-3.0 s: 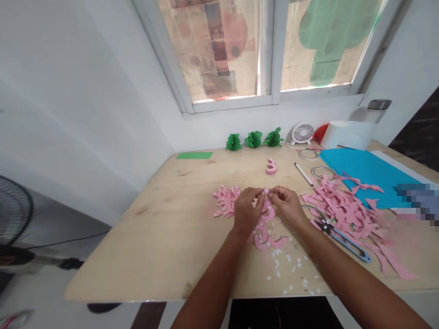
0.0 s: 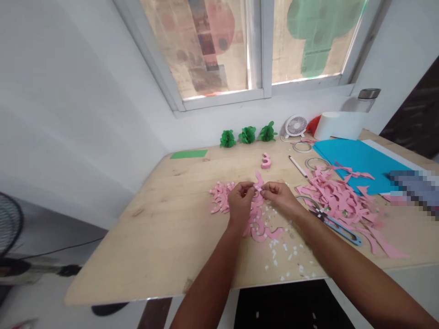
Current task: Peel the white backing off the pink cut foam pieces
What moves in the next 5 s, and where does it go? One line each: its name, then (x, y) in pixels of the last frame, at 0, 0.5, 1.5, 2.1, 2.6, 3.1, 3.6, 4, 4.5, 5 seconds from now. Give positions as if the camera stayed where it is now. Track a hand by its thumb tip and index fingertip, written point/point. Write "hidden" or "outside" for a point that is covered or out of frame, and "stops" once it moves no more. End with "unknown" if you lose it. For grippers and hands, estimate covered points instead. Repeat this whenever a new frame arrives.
left hand: (254, 189)/(254, 186) (258, 192)/(260, 190) (258, 191)/(258, 189) (258, 191)/(260, 191) (256, 190)/(258, 190) (255, 188)/(248, 177) (255, 190)/(254, 186) stops

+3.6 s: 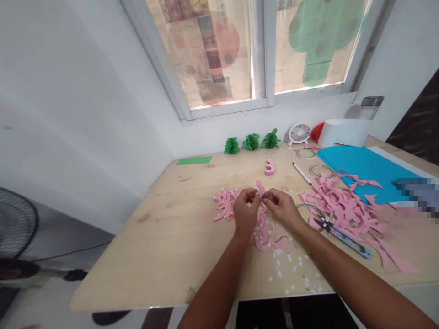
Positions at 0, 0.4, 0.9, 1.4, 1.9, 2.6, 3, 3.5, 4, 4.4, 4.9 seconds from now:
right hand: (265, 201)/(264, 202) (265, 201)/(264, 205) (266, 200)/(264, 205) (266, 201)/(262, 204) (265, 200)/(264, 204) (263, 198)/(262, 204) (263, 199)/(264, 206) (264, 200)/(264, 205) (264, 201)/(261, 205) (272, 195)/(269, 195) (261, 203)/(268, 208)

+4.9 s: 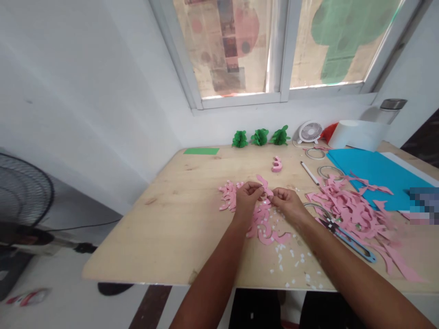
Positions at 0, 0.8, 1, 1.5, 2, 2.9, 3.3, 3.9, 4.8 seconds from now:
pink foam number 3: (265, 187) (272, 183) stops
left hand: (264, 189)/(262, 187) (267, 194)/(268, 193) (266, 194)/(268, 194) (266, 194)/(268, 190) (268, 194)/(271, 192) (265, 195)/(269, 196) (266, 194)/(270, 195) (265, 194)/(267, 197) (261, 192)/(262, 188)
right hand: (268, 198)/(274, 203) (272, 192)/(276, 200) stops

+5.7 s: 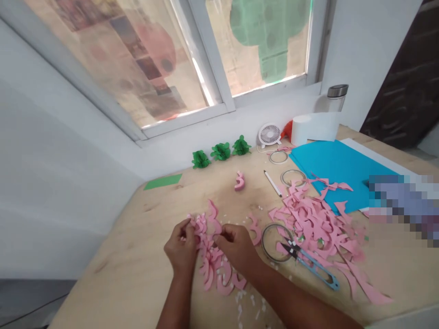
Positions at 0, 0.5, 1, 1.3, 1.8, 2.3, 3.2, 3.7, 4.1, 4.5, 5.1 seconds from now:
pink foam number 3: (213, 220) (212, 223) (210, 233) (202, 241) (198, 255) (206, 243) (216, 244) (220, 238) (221, 235) (221, 235) (222, 239)
left hand: (190, 227)/(190, 221) (187, 228)/(186, 222) (185, 231)/(188, 223) (182, 232)/(185, 224) (190, 256)/(200, 249) (200, 244)/(205, 243) (211, 245)/(216, 247) (200, 262)/(202, 257) (208, 265)/(211, 264) (204, 262)/(210, 256) (193, 260)/(195, 259)
right hand: (216, 240)/(217, 248) (214, 242)/(217, 251) (213, 251)/(216, 258) (207, 259)/(211, 263) (202, 271)/(208, 270) (212, 255)/(216, 263) (216, 246)/(226, 254) (222, 238)/(231, 246) stops

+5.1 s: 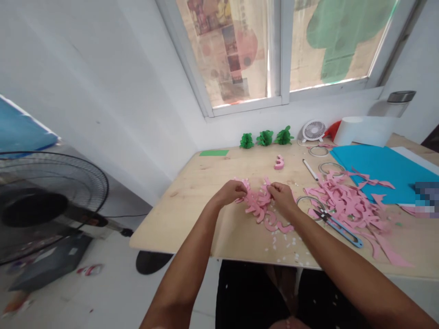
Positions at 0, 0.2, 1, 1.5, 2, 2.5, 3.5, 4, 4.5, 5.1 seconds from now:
pink foam number 3: (266, 189) (266, 187) (264, 187) (262, 189) (260, 190) (264, 186) (267, 178) (273, 177) (267, 182) (266, 184)
pink foam number 3: hidden hidden (253, 192) (250, 195) (253, 191) (258, 185) (262, 182) (259, 174) (256, 177) (260, 179)
left hand: (244, 196)/(245, 196) (242, 196)/(244, 195) (252, 198)/(256, 190) (246, 194)/(250, 192) (251, 184)/(251, 179) (258, 182)/(257, 180) (261, 193)/(262, 191) (258, 179)/(257, 180) (257, 182)/(255, 186) (259, 185)/(258, 186)
right hand: (269, 187)/(272, 195) (268, 187)/(271, 195) (268, 184)/(269, 186) (266, 186)/(266, 188) (263, 187)/(264, 192) (266, 183)/(266, 188) (268, 180)/(270, 187) (273, 178)/(273, 185) (268, 181)/(269, 186) (267, 183)/(270, 190)

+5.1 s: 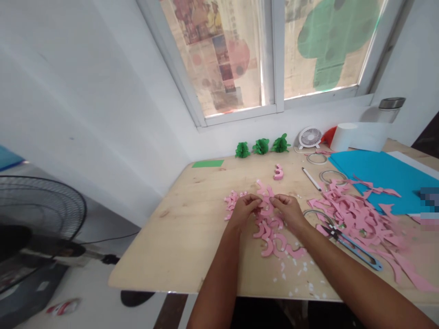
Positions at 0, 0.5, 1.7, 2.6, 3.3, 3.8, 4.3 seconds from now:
pink foam number 3: (263, 195) (259, 199) (265, 207) stops

